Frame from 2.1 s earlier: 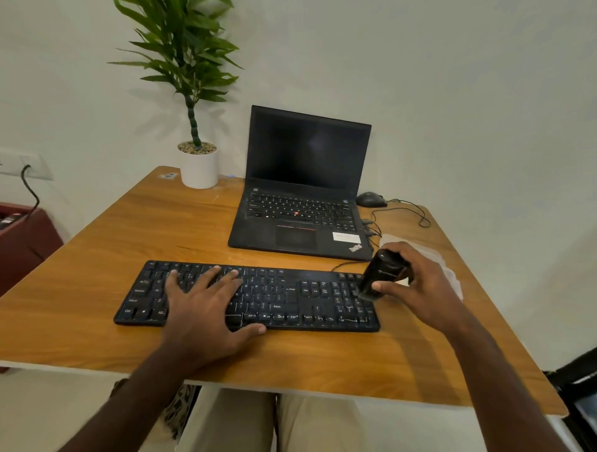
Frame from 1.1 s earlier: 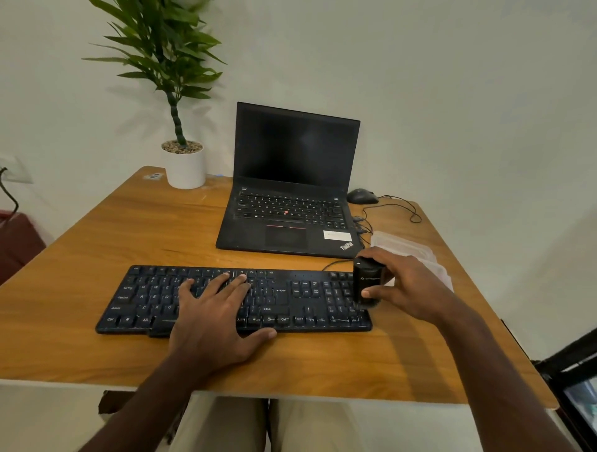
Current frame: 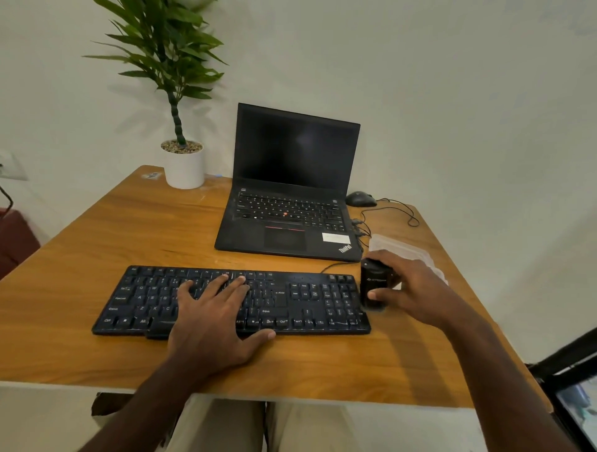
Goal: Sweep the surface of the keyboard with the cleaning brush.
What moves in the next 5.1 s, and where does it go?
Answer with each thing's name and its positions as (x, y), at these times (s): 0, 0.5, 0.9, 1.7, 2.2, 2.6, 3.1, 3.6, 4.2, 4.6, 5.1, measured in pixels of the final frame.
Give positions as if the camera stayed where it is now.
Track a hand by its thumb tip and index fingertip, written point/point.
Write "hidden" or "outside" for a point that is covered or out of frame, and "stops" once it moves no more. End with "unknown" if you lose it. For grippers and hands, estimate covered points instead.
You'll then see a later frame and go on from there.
black cleaning brush: (375, 282) (362, 287) (364, 290) (336, 289) (334, 283) (363, 281) (373, 285) (377, 285) (290, 302) (230, 317) (143, 316)
left hand: (273, 328)/(241, 291) (273, 328)/(241, 292) (273, 327)/(240, 291) (274, 328)/(242, 292) (274, 329)/(243, 291) (273, 328)/(242, 291) (273, 328)/(241, 292) (273, 328)/(243, 290) (128, 317)/(125, 299) (130, 372)/(137, 281) (122, 373)/(133, 280)
right hand: (371, 291)/(363, 258) (355, 296)/(353, 263) (359, 297)/(352, 262) (334, 299)/(330, 265) (333, 296)/(328, 262) (361, 289)/(353, 254) (367, 293)/(366, 260) (366, 291)/(379, 262) (286, 309)/(313, 280) (220, 330)/(241, 292) (131, 324)/(129, 281)

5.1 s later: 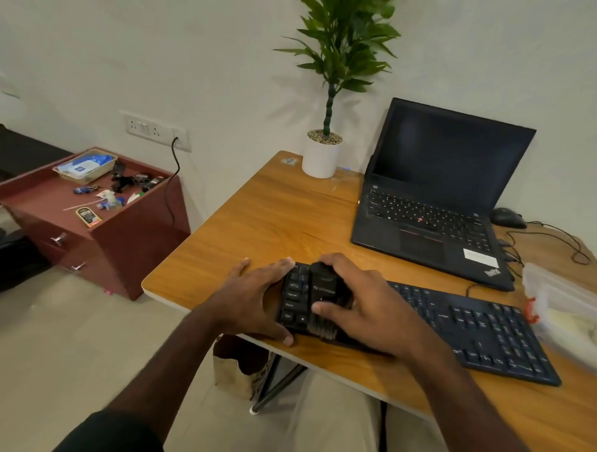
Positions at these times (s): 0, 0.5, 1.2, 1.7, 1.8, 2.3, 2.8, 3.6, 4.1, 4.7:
black cleaning brush: (324, 297) (341, 281) (334, 307) (372, 301) (375, 297) (388, 314) (352, 302) (361, 311) (430, 312) (415, 320)
left hand: (293, 340)/(293, 257) (298, 333)/(293, 256) (300, 326)/(293, 256) (300, 326)/(293, 255) (301, 325)/(293, 256) (301, 326)/(292, 255) (302, 326)/(293, 256) (303, 328)/(293, 257) (308, 329)/(294, 256) (371, 342)/(342, 258)
right hand: (313, 301)/(315, 262) (330, 286)/(337, 250) (322, 315)/(323, 277) (361, 308)/(361, 273) (365, 305)/(367, 270) (380, 328)/(370, 290) (344, 313)/(345, 277) (354, 319)/(352, 280) (418, 323)/(424, 283) (403, 331)/(400, 288)

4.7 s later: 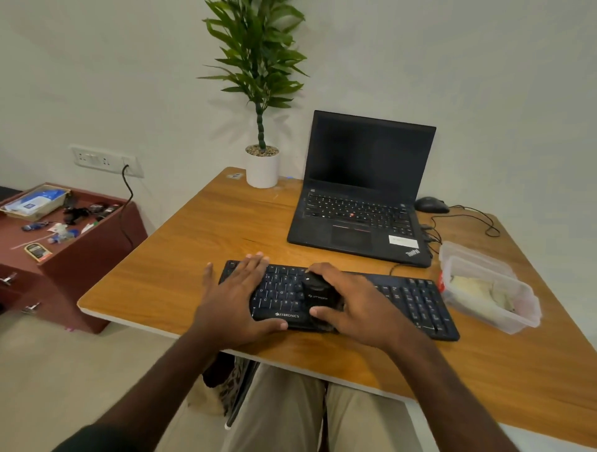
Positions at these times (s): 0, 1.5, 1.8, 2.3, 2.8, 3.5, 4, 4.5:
black cleaning brush: (320, 296) (344, 288) (357, 286) (349, 291) (396, 296) (370, 282) (382, 287) (349, 286)
left hand: (287, 322)/(265, 253) (280, 301)/(253, 253) (280, 301)/(253, 253) (279, 299)/(253, 252) (312, 312)/(289, 260) (326, 309)/(300, 270) (325, 309)/(301, 269) (325, 310)/(300, 265)
right hand: (311, 308)/(306, 271) (334, 296)/(358, 261) (345, 296)/(369, 263) (339, 301)/(361, 267) (384, 302)/(412, 272) (361, 293)/(381, 254) (371, 297)/(384, 260) (342, 294)/(346, 260)

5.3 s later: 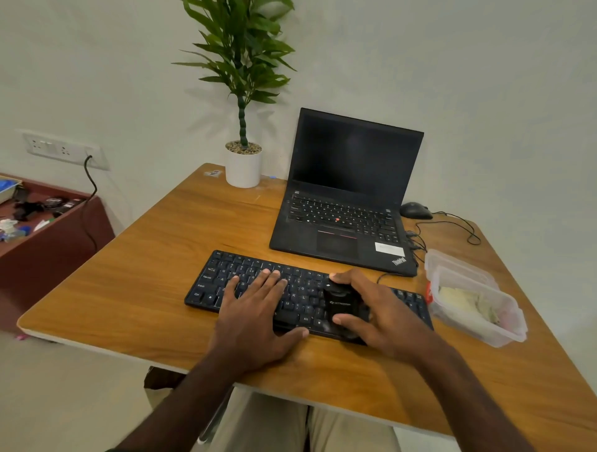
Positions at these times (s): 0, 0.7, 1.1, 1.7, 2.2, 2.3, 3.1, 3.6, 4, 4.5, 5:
black cleaning brush: (342, 306) (375, 311) (378, 318) (368, 304) (376, 288) (376, 297) (412, 296) (420, 304) (426, 314) (412, 311) (403, 319)
left hand: (309, 326)/(283, 275) (307, 326)/(284, 274) (309, 327)/(284, 277) (351, 337)/(329, 297) (352, 335)/(331, 290) (350, 336)/(326, 300) (357, 336)/(335, 285) stops
right hand: (336, 314)/(332, 279) (367, 317)/(361, 279) (371, 324)/(365, 285) (354, 308)/(372, 275) (362, 286)/(390, 266) (360, 295)/(386, 276) (397, 294)/(421, 270) (404, 303)/(428, 280) (411, 317)/(431, 290) (397, 315)/(424, 290) (392, 326)/(412, 300)

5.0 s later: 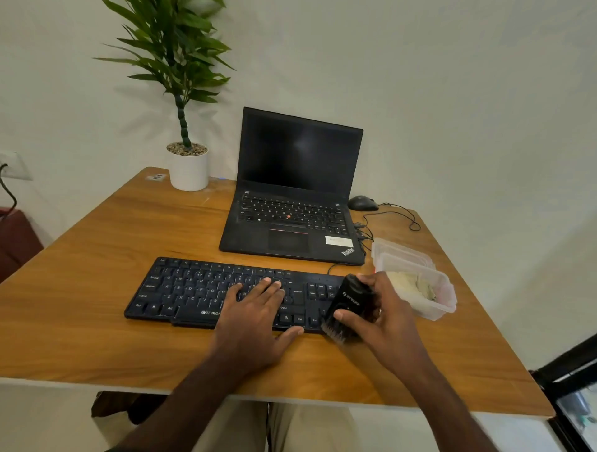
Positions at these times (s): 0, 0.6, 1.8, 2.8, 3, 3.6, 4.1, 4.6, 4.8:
black cleaning brush: (348, 305) (342, 301) (375, 289) (403, 291) (380, 311) (397, 277) (396, 306) (390, 290) (375, 291)
left hand: (303, 325)/(283, 283) (303, 326)/(284, 281) (339, 334)/(317, 287) (333, 327)/(315, 304) stops
right hand: (338, 313)/(354, 286) (333, 308)/(349, 279) (369, 298)/(381, 257) (397, 301)/(403, 272) (377, 320)/(377, 288) (387, 275)/(409, 256) (384, 306)/(395, 282) (378, 286)/(395, 269) (362, 289)/(381, 271)

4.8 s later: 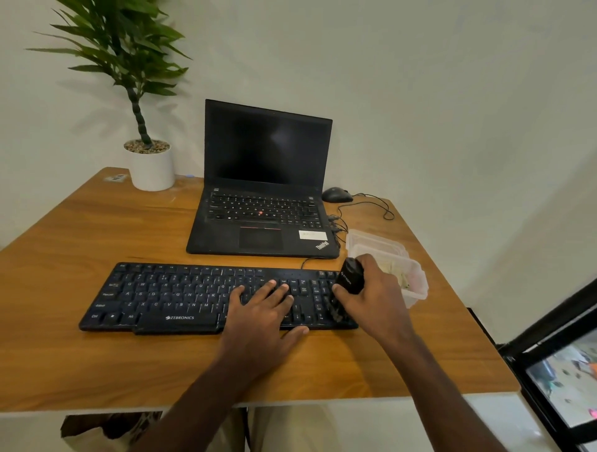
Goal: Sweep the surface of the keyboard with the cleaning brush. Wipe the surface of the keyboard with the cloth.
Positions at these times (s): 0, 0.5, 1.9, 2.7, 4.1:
black cleaning brush: (348, 284) (366, 300) (394, 324) stops
pale yellow cloth: (400, 278) (400, 278) (400, 278) (389, 273) (324, 245)
left hand: (305, 325)/(288, 301) (306, 325)/(290, 300) (308, 324)/(288, 305) (352, 285)/(333, 275) (298, 232)/(305, 231)
right hand: (334, 283)/(352, 264) (349, 308)/(364, 283) (392, 313)/(414, 299) (386, 272)/(384, 265) (351, 247)/(356, 241)

